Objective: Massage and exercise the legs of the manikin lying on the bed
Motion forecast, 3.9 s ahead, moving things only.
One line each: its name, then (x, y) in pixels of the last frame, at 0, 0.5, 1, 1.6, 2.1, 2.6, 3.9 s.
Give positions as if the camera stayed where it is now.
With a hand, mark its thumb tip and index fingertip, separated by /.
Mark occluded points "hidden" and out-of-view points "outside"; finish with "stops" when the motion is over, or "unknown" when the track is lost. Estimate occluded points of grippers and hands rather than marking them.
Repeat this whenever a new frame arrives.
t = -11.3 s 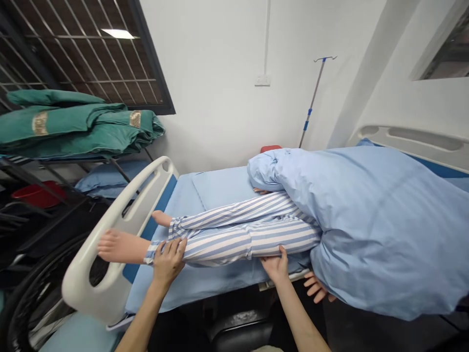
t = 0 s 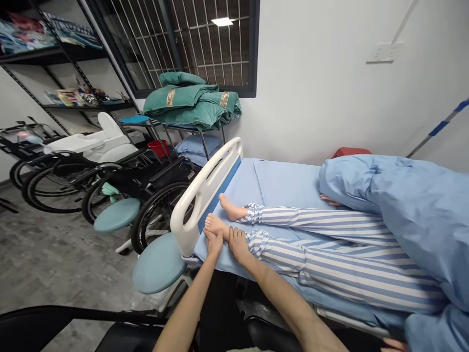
right hand: (231, 239)/(230, 229) (232, 224)/(234, 214) (231, 222)/(237, 212) (231, 222)/(237, 212) (231, 222)/(237, 212) (231, 222)/(237, 213) (226, 242)/(229, 229)

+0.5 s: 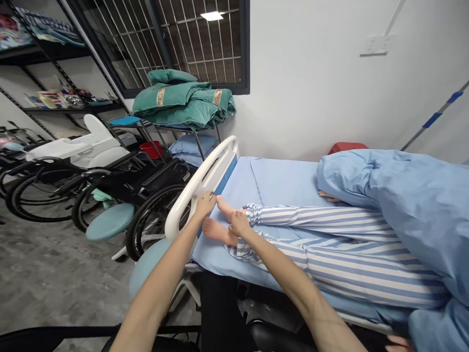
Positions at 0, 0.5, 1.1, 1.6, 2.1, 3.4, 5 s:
right hand: (230, 226)/(232, 215) (229, 223)/(235, 213) (229, 223)/(235, 213) (229, 224)/(235, 213) (229, 224)/(235, 213) (225, 245)/(227, 231) (224, 247)/(227, 232)

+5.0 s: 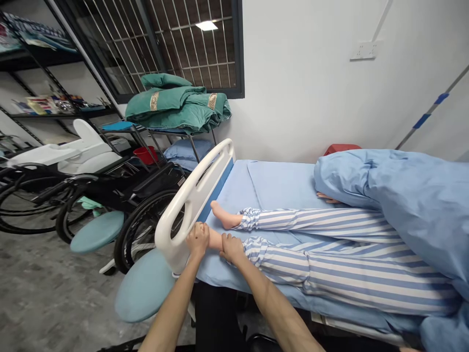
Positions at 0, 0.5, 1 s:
right hand: (220, 254)/(224, 239) (222, 235)/(225, 232) unknown

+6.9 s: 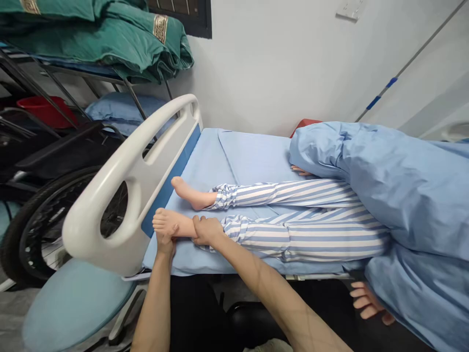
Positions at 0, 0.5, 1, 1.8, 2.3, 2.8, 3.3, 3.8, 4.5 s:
manikin's left leg in striped pajamas: (282, 240) (297, 241) (299, 242) (289, 239) (285, 242) (283, 241) (279, 234) (275, 229) (275, 229)
right hand: (193, 241)/(197, 222) (241, 225)/(239, 214) (301, 223)/(298, 222) (301, 223)/(300, 223) (302, 223)/(300, 224) (248, 218)/(246, 223) (245, 213)/(246, 222) (222, 179)/(221, 188) (231, 170)/(232, 181)

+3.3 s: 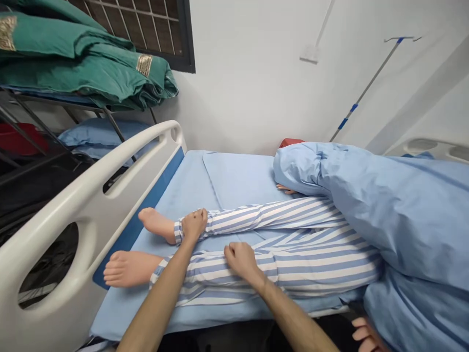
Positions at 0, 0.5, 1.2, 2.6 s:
right hand: (227, 247)/(229, 258) (203, 207)/(202, 217) (212, 197)/(214, 209) (237, 196)/(238, 206)

